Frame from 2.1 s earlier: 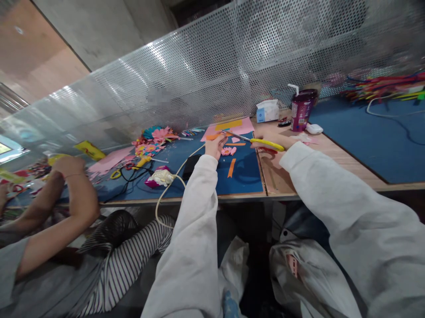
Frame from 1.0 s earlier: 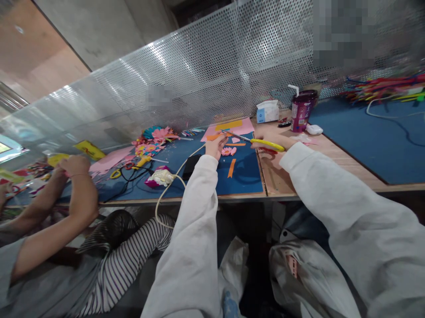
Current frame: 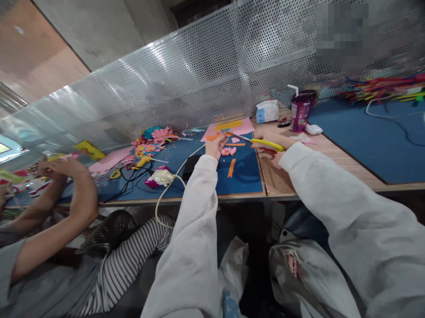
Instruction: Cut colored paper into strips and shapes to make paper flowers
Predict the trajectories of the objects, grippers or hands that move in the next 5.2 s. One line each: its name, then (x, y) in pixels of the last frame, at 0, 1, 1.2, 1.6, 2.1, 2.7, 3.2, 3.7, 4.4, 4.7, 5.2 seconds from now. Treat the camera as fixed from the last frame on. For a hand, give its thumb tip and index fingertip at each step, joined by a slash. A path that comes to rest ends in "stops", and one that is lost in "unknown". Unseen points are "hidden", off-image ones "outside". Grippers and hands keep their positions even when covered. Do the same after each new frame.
yellow and red scissors: (253, 141) (254, 141) (253, 141) (253, 141) (253, 141) (253, 142) (254, 139) (252, 148) stops
orange paper strip: (214, 138) (214, 138) (214, 137) (214, 137) (214, 138) (214, 137) (214, 137) (220, 136) (227, 139) stops
left hand: (225, 135)/(221, 131) (225, 134)/(220, 129) (225, 134)/(221, 129) (225, 135)/(221, 132) (224, 135)/(221, 132) (223, 135)/(221, 133) (222, 135)/(219, 130) (229, 136)/(225, 131) (237, 140)/(233, 133) (238, 141)/(235, 134) (239, 142)/(234, 136)
right hand: (250, 148)/(256, 149) (252, 147)/(256, 149) (252, 147)/(257, 149) (253, 148)/(260, 149) (252, 148)/(259, 148) (250, 150)/(257, 149) (250, 145)/(257, 147) (251, 152)/(260, 152) (246, 140)/(245, 143) (244, 144)/(244, 147) (266, 134)/(264, 138)

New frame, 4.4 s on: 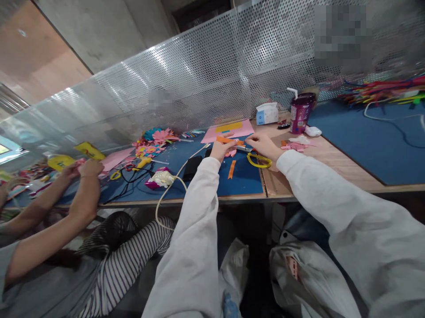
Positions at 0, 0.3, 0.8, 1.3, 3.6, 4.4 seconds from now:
orange paper strip: (227, 140) (228, 141) (227, 142) (224, 153) stops
thin orange paper strip: (236, 146) (236, 146) (236, 146) (236, 146) hidden (255, 136)
left hand: (237, 142)/(233, 135) (238, 143)/(235, 135) (239, 144)/(235, 138) (235, 169)/(235, 162) (241, 153)/(235, 158) (242, 153)/(235, 158)
right hand: (246, 141)/(245, 145) (244, 146)/(244, 149) (265, 136)/(264, 140) (279, 137)/(281, 139) unknown

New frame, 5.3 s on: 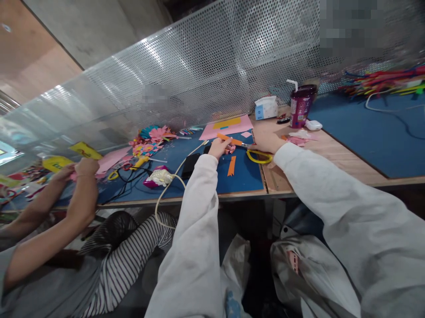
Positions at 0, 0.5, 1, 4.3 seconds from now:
yellow and red scissors: (251, 149) (249, 149) (245, 136) hidden
orange paper strip: (228, 140) (229, 141) (232, 143) (216, 136)
left hand: (232, 138)/(232, 145) (233, 139)/(233, 146) (239, 142)/(239, 145) (221, 135)/(221, 134)

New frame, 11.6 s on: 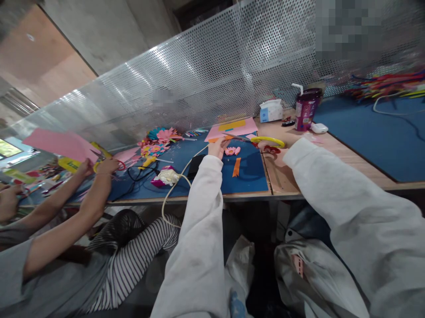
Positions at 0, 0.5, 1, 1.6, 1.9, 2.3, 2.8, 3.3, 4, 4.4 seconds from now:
yellow and red scissors: hidden hidden (255, 141) (254, 141) (254, 141) (256, 137) (266, 145) (263, 145) (261, 143) (260, 142)
orange paper strip: (219, 139) (220, 138) (219, 139) (220, 139) (220, 139) (219, 140) (220, 140) (221, 140) (222, 141) (229, 143)
left hand: (225, 138)/(222, 137) (225, 138)/(223, 136) (225, 139)/(223, 137) (226, 139)/(224, 137) (225, 139)/(223, 137) (223, 139)/(221, 137) (224, 139)/(223, 138) (225, 139)/(225, 138) (225, 141)/(226, 140) (229, 142)/(231, 142)

